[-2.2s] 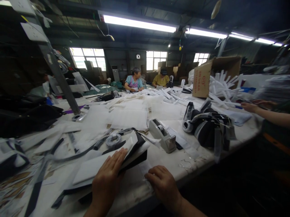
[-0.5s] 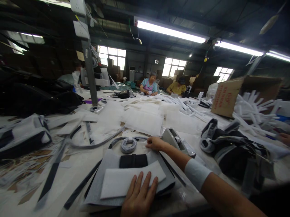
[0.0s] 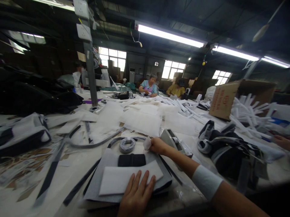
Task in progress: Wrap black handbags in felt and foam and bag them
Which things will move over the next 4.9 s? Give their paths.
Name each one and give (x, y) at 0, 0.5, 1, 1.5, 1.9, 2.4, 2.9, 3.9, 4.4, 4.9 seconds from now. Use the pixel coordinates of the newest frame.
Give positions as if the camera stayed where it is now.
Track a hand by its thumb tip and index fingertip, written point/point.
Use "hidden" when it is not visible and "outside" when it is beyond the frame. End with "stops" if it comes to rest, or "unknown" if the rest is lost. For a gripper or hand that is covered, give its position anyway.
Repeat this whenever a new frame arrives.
thin white wrapping strip: (147, 144) (151, 145) (154, 166) (154, 163) (152, 166) (156, 169) (156, 172) (158, 170) stops
left hand: (150, 191)/(155, 178) (150, 190)/(155, 177) (150, 189)/(155, 177) (150, 188)/(154, 177) (149, 191)/(153, 180) (143, 192)/(156, 179) (143, 194)/(156, 183) (141, 193)/(156, 183) unknown
right hand: (148, 150)/(147, 150) (148, 153)/(149, 152) (155, 162)/(147, 162) (152, 161)/(148, 164) (161, 182)/(149, 174) (159, 194)/(154, 185) (162, 166)/(156, 163) (158, 151)/(155, 150) unknown

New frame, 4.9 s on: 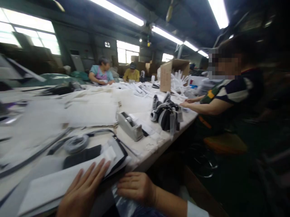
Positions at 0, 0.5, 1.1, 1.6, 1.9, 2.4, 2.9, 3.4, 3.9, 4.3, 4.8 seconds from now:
thin white wrapping strip: (111, 154) (107, 156) (107, 157) (105, 165) (105, 161) (102, 159) (106, 157) stops
left hand: (92, 186)/(108, 167) (91, 183)/(107, 164) (93, 183)/(108, 165) (99, 181)/(110, 166) (100, 180)/(108, 164) (97, 179)/(108, 164) (93, 180)/(104, 168) (95, 183)/(104, 170) (102, 181)/(106, 164) stops
right hand: (119, 198)/(116, 195) (125, 200)/(116, 201) (126, 205)/(118, 205) (115, 170)/(107, 171) (112, 163)/(106, 163) (110, 164)/(105, 164) (118, 159)/(110, 163) (109, 161)/(113, 162) (108, 160)/(113, 158) (106, 159)/(110, 151) (120, 132)/(121, 135)

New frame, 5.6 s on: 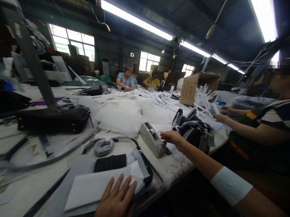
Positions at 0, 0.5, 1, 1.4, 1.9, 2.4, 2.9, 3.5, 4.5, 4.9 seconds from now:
black handbag with felt and foam padding: (105, 182) (105, 182) (105, 182) (105, 182) (105, 182) (105, 182) (105, 182) (105, 182) (121, 170) (119, 172)
thin white wrapping strip: (135, 172) (135, 172) (135, 172) (135, 172) (135, 172) (135, 172) (135, 172) (135, 172) (143, 162) (143, 159)
left hand: (124, 197)/(136, 183) (125, 197)/(136, 183) (128, 198)/(137, 183) (133, 198)/(136, 183) (130, 195)/(135, 183) (128, 195)/(136, 182) (128, 199)/(136, 182) (123, 203)/(137, 180) (91, 201)/(111, 184) (86, 214)/(110, 190)
right hand: (161, 131)/(161, 135) (166, 145)/(166, 150) (157, 163)/(158, 167) (134, 173)/(135, 173) (133, 173)/(134, 161) (131, 166)/(134, 157) (133, 174)/(126, 155) (132, 153)/(130, 151) (157, 168)/(147, 164) (133, 190)/(123, 179)

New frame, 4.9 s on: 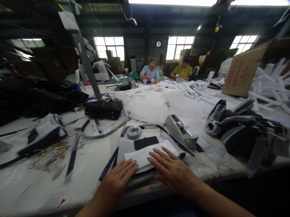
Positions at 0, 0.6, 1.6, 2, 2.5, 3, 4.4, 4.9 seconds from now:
black handbag with felt and foam padding: (146, 155) (146, 152) (145, 154) (146, 152) (147, 151) (146, 149) hidden hidden
thin white wrapping strip: hidden hidden hidden hidden (199, 139) (199, 139) (199, 139) (203, 156)
left hand: (123, 176)/(139, 166) (128, 170)/(137, 162) (130, 173)/(136, 161) (129, 170)/(136, 161) (129, 172)/(137, 163) (127, 173)/(134, 160) unknown
right hand: (158, 173)/(149, 160) (153, 166)/(147, 158) (185, 169)/(176, 159) (170, 175)/(160, 168) (150, 172)/(140, 164) (144, 166)/(135, 162) (201, 138)/(202, 135) unknown

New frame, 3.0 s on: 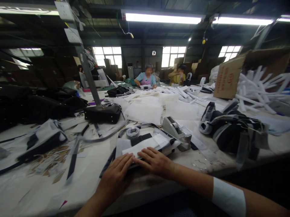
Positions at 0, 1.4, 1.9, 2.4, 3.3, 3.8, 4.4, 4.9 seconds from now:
black handbag with felt and foam padding: (144, 148) hidden hidden hidden (136, 140) (126, 131) (122, 127) (122, 126)
thin white wrapping strip: (162, 142) hidden hidden hidden (153, 125) (142, 117) (137, 112) (136, 112)
thin white wrapping strip: (193, 139) (193, 139) (197, 153) (202, 173) (145, 158) (135, 160) (136, 151) (126, 150)
right hand: (143, 163)/(134, 159) (194, 136)/(195, 134) unknown

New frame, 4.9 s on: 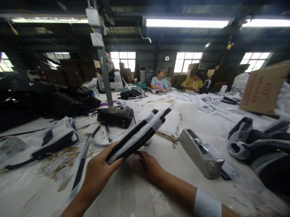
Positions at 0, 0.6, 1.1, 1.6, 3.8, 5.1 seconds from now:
black handbag with felt and foam padding: (137, 136) (135, 132) (131, 130) (133, 130) hidden (143, 171)
thin white wrapping strip: (155, 122) (153, 119) (148, 116) (150, 118) hidden (161, 146)
thin white wrapping strip: (138, 164) (131, 176) (132, 166) hidden (119, 147) (120, 143)
left hand: (122, 155)/(119, 142) (120, 151)/(116, 138) (117, 146)/(113, 135) (118, 147)/(114, 135) unknown
right hand: (138, 161)/(134, 155) (133, 171)/(130, 173) (130, 155)/(132, 159) unknown

